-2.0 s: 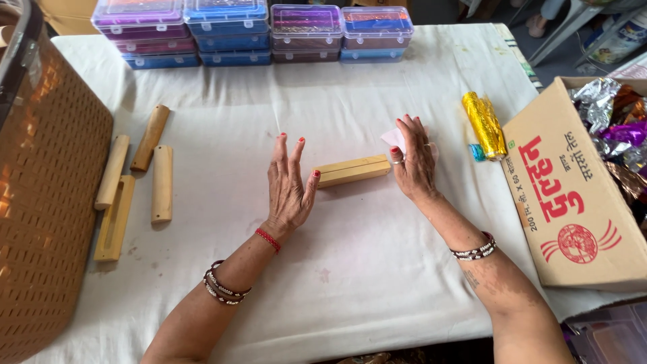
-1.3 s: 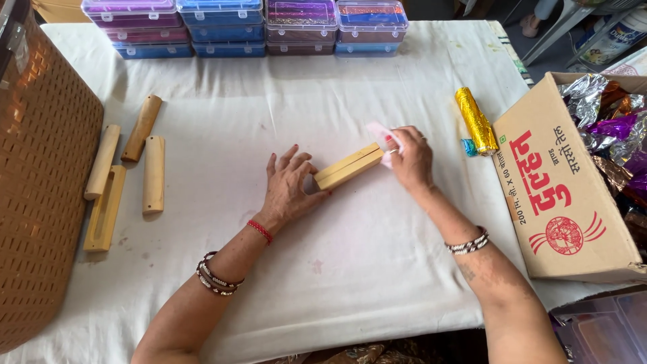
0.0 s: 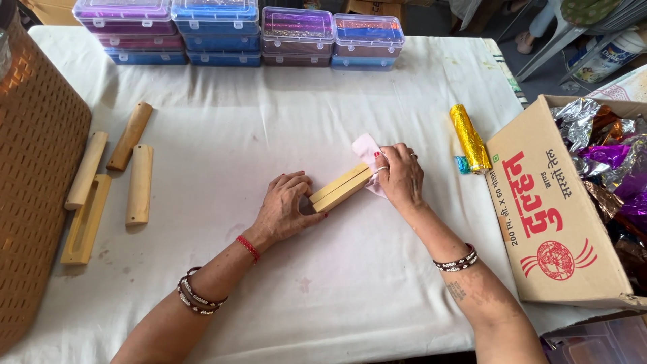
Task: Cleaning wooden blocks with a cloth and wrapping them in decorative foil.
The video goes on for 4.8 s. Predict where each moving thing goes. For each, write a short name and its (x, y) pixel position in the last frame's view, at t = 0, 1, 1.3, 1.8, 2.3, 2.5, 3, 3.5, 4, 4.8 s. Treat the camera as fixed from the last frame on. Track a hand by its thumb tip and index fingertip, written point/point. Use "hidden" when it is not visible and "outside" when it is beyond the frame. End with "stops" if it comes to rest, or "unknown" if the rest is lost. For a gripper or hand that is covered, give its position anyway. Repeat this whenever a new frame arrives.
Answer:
pale pink cloth: (371, 160) (320, 201) (379, 169) (338, 187) (329, 198) (353, 177) (379, 154) (379, 154) (426, 147) (332, 180)
left hand: (324, 218)/(309, 200) (326, 222)/(316, 184) (327, 221)/(313, 202) (325, 219)/(311, 195) (309, 214)/(316, 186) (325, 217)/(311, 198) (313, 196)/(303, 190) (317, 199)/(309, 174) (318, 200)/(315, 174) (320, 198)/(312, 185)
right hand: (376, 159)/(378, 152) (322, 213)/(316, 185) (378, 162)/(378, 153) (342, 191)/(335, 173) (334, 206)/(316, 186) (357, 176)/(355, 162) (342, 202)/(345, 163) (351, 193)/(344, 162) (389, 162)/(387, 146) (341, 197)/(319, 176)

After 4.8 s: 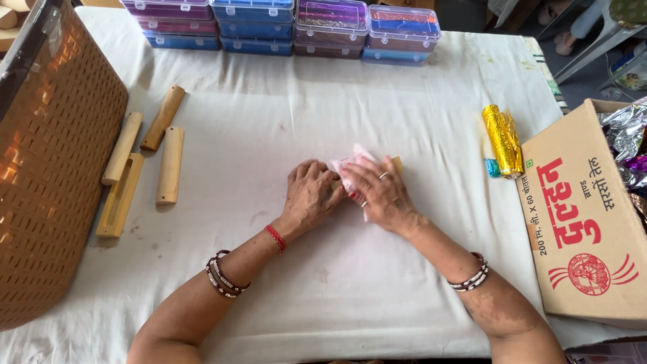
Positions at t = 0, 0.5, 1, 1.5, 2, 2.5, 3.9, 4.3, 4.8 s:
pale pink cloth: (357, 172) (381, 162) (400, 153) (390, 156) (367, 170) (431, 138) (392, 154) (377, 169) (371, 183)
left hand: (343, 189)/(335, 177) (343, 204)/(327, 183) (346, 208)/(328, 189) (346, 214)/(329, 192) (346, 214)/(329, 189) (344, 200)/(337, 165) (351, 213)/(330, 192) (348, 213)/(331, 192) (341, 208)/(336, 176)
right hand: (364, 190)/(344, 168) (386, 170)/(386, 158) (406, 154)/(411, 144) (396, 157)/(397, 144) (363, 178)/(363, 160) (397, 157)/(405, 131) (396, 157)/(408, 162) (380, 166)/(380, 148) (352, 197)/(340, 169)

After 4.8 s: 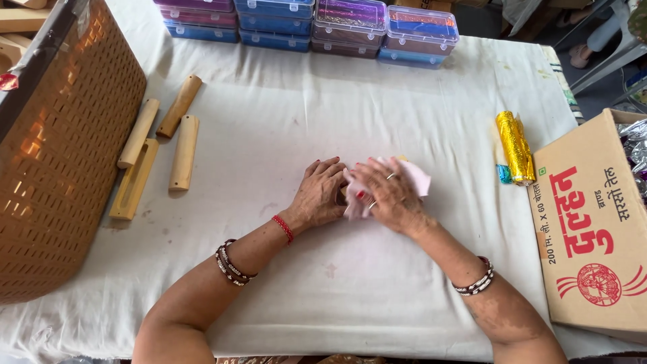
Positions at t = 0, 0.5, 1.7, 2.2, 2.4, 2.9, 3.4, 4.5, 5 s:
pale pink cloth: (384, 185) (390, 180) (447, 157) (447, 157) (447, 157) (447, 157) (445, 171) (435, 150) (452, 161)
left hand: (351, 209)/(348, 176) (356, 212)/(343, 185) (348, 173)/(340, 152) (346, 189)/(347, 158) (348, 192)/(346, 168) (348, 190)/(349, 165) (351, 198)/(342, 176) (354, 208)/(339, 189) (347, 197)/(341, 174)
right hand: (363, 198)/(353, 169) (381, 176)/(379, 158) (384, 189)/(382, 161) (430, 154)/(419, 137) (413, 160)/(395, 147) (379, 187)/(385, 162) (433, 168)/(441, 147) (399, 164)/(410, 143) (383, 191)/(382, 163)

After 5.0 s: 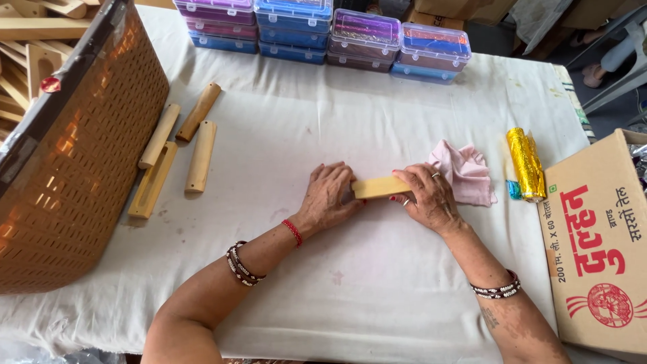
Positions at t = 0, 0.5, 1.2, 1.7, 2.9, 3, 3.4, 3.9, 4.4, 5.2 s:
pale pink cloth: (462, 173) (462, 173) (462, 173) (462, 173) (464, 173) (461, 172) (402, 167) (430, 175) (402, 176) (445, 169)
left hand: (358, 204)/(353, 181) (360, 202)/(353, 181) (364, 192)/(370, 182) (365, 204)/(372, 177) (361, 200)/(346, 178) (362, 202)/(348, 182) (370, 218)/(355, 194) (371, 217)/(354, 196) (370, 218)/(353, 196) (366, 209)/(357, 186)
right hand: (394, 199)/(394, 172) (394, 197)/(395, 172) (396, 187)/(400, 178) (392, 203)/(393, 179) (437, 175)/(448, 155) (443, 173)/(449, 157) (409, 179)/(406, 168) (427, 169)/(426, 165) (390, 190)/(385, 182) (396, 199)/(401, 174)

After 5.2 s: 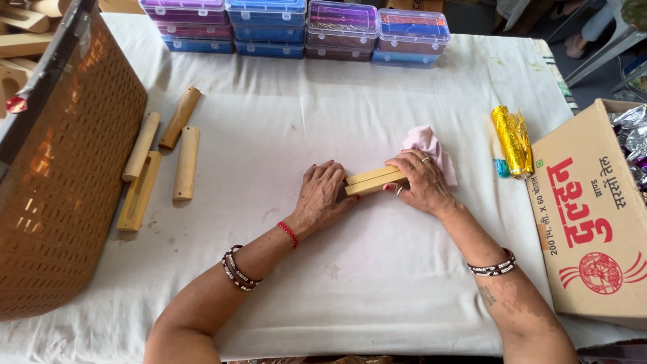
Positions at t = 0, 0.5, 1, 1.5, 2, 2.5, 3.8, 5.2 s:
two-piece wooden block: (379, 179) (375, 178) (372, 179) (374, 181) (378, 179) (374, 179) (363, 184) (375, 178)
pale pink cloth: (430, 151) (430, 151) (430, 151) (430, 151) (430, 151) (430, 151) hidden (442, 138)
purple and silver foil sheet: hidden hidden outside outside outside outside (486, 181) (318, 173)
left hand: (355, 201)/(344, 179) (352, 197)/(348, 170) (350, 194)/(346, 170) (353, 184)/(344, 156) (354, 188)/(346, 164) (351, 186)/(344, 166) (342, 183)/(344, 162) (290, 143)/(282, 130)
right hand: (384, 188)/(388, 163) (379, 187)/(381, 162) (385, 187)/(383, 165) (387, 198)/(392, 169) outside outside (381, 203)/(373, 197) (430, 155)/(436, 137)

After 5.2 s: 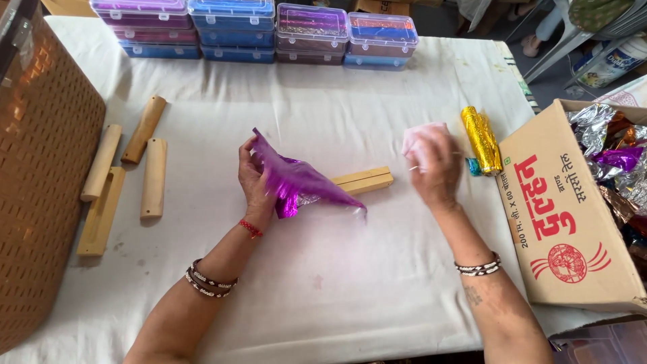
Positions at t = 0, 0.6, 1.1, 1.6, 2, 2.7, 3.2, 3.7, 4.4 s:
two-piece wooden block: (358, 182) (418, 148) (433, 153) (433, 153) (433, 153) (433, 153) (433, 153) (432, 149) (395, 155)
pale pink cloth: (425, 142) (453, 150) stops
purple and silver foil sheet: (301, 180) (341, 194) (328, 209) (337, 208) (372, 175) (353, 197) (360, 194) (354, 190) (350, 186)
left hand: (271, 151)/(261, 138) (295, 167)/(293, 147) (306, 180)/(309, 162) (308, 179)/(314, 162) (320, 184)/(320, 162) (322, 193)/(309, 165) (349, 226)/(355, 205) (338, 212)/(327, 179) (326, 197)/(322, 171)
right hand: (410, 157)/(415, 140) (412, 159)/(426, 140) (375, 215)/(384, 168) (343, 242)/(339, 238) (361, 209)/(362, 188) (348, 214)/(345, 197) (358, 210)/(343, 177) (419, 155)/(431, 138) (400, 165)/(409, 141)

